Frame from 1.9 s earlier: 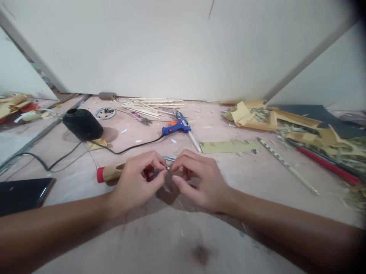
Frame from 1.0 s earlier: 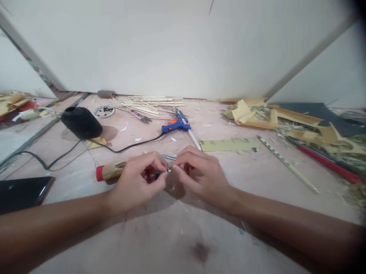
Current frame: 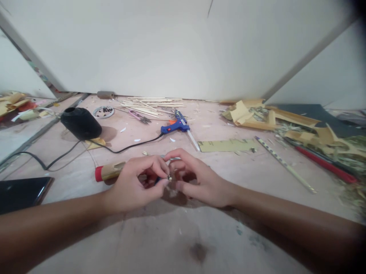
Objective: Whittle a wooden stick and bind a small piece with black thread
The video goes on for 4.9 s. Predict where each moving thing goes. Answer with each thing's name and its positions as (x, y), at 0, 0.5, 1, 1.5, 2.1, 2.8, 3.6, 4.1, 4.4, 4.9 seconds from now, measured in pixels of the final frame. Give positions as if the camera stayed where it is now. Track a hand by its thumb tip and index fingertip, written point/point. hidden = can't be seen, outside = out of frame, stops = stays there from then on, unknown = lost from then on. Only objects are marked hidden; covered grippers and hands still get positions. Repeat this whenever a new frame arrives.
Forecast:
small wooden piece: (170, 178) (179, 204) (177, 200) (170, 185) (168, 176) (169, 175) (171, 177) (173, 181) (173, 184) (171, 174)
black thread strand: hidden hidden hidden (172, 179) (170, 174) (170, 169) (168, 170) (170, 174) (172, 177) hidden
left hand: (167, 181)/(162, 183) (174, 203)/(168, 210) (172, 202)/(165, 209) (166, 186)/(160, 191) (166, 177)/(158, 181) (170, 175)/(165, 177) (172, 176)/(166, 165) (170, 180)/(166, 173) (172, 182)/(167, 165) (173, 176)/(167, 171)
right hand: (175, 186)/(165, 165) (171, 191)/(164, 188) (171, 214)/(154, 167) (179, 183)/(179, 186) (175, 181)/(175, 182) (172, 178)/(177, 183) (178, 166)/(176, 173) (176, 182)/(169, 169) (172, 184)/(176, 177) (173, 175)/(176, 177)

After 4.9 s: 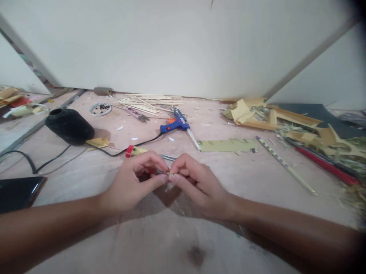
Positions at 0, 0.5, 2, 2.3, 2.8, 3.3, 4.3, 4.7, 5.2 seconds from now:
small wooden piece: (169, 175) hidden hidden hidden hidden hidden hidden (169, 186) (169, 185)
left hand: (171, 176)/(165, 172) (178, 185)/(167, 176) (169, 186)/(165, 184) (165, 181)/(163, 187) (166, 177)/(168, 185) (167, 177)/(168, 187) (168, 180)/(167, 190) (167, 180)/(168, 190) (167, 176)/(164, 186)
right hand: (170, 176)/(173, 178) (168, 176)/(170, 178) (170, 181)/(173, 185) (169, 182)/(171, 186) (178, 184)/(175, 181) (178, 186)/(180, 187) (171, 180)/(166, 183) (178, 180)/(175, 180) (174, 179)/(174, 180)

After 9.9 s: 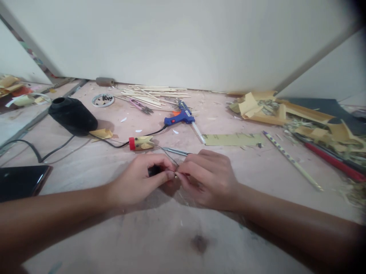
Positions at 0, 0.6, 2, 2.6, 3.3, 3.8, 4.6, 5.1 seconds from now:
black thread strand: (172, 161) (172, 159) (175, 171) (174, 175) (173, 179) (173, 177) (174, 173) (175, 165)
left hand: (173, 173)/(174, 178) (167, 171)/(169, 175) (176, 175)/(174, 172) (172, 176)/(170, 183) (168, 179)/(168, 184) (168, 180)/(168, 183) (165, 179)/(167, 177) (170, 171)/(172, 177)
right hand: (181, 172)/(182, 177) (179, 178)/(180, 176) (180, 172)/(179, 171) (181, 183)/(170, 166) (178, 178)/(176, 177) (179, 170)/(178, 175) (179, 165)/(179, 172) (181, 169)/(180, 167)

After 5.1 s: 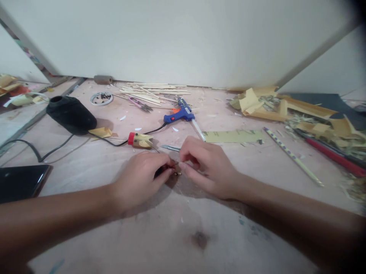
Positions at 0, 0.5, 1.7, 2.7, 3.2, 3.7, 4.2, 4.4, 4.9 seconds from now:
small wooden piece: (178, 174) (178, 174) (174, 164) (173, 161) stops
black thread strand: (176, 163) hidden hidden (171, 159) (169, 155) (173, 157) stops
left hand: (171, 169)/(172, 175) (169, 168)/(167, 176) (170, 161)/(173, 167) (171, 164)/(172, 156) (174, 163)/(169, 161) (168, 162)/(169, 163) (170, 160)/(171, 164) (173, 165)/(171, 163) (167, 164)/(170, 157)
right hand: (181, 166)/(180, 165) (181, 175)/(180, 172) (180, 165)/(180, 167) (175, 162)/(177, 167) (175, 160)/(176, 165) (175, 162)/(176, 167) (174, 157)/(177, 162) stops

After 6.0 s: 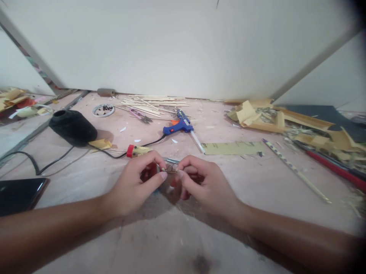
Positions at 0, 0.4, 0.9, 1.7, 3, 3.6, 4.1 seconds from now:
small wooden piece: (178, 172) (181, 176) (163, 172) hidden (174, 180) (173, 173) (177, 177)
black thread strand: (171, 171) (170, 173) (172, 177) (175, 164) (171, 153) (174, 152) (176, 154)
left hand: (165, 172)/(163, 173) (162, 171)/(160, 172) (164, 174)/(163, 176) (164, 165)/(163, 169) (174, 180)/(177, 188) (171, 173)/(175, 179) (176, 180)/(172, 186)
right hand: (178, 175)/(179, 178) (182, 177)/(184, 183) (176, 183)/(172, 176) (183, 162)/(188, 173) (176, 182)/(170, 176) (183, 168)/(184, 176) (179, 175)/(176, 183)

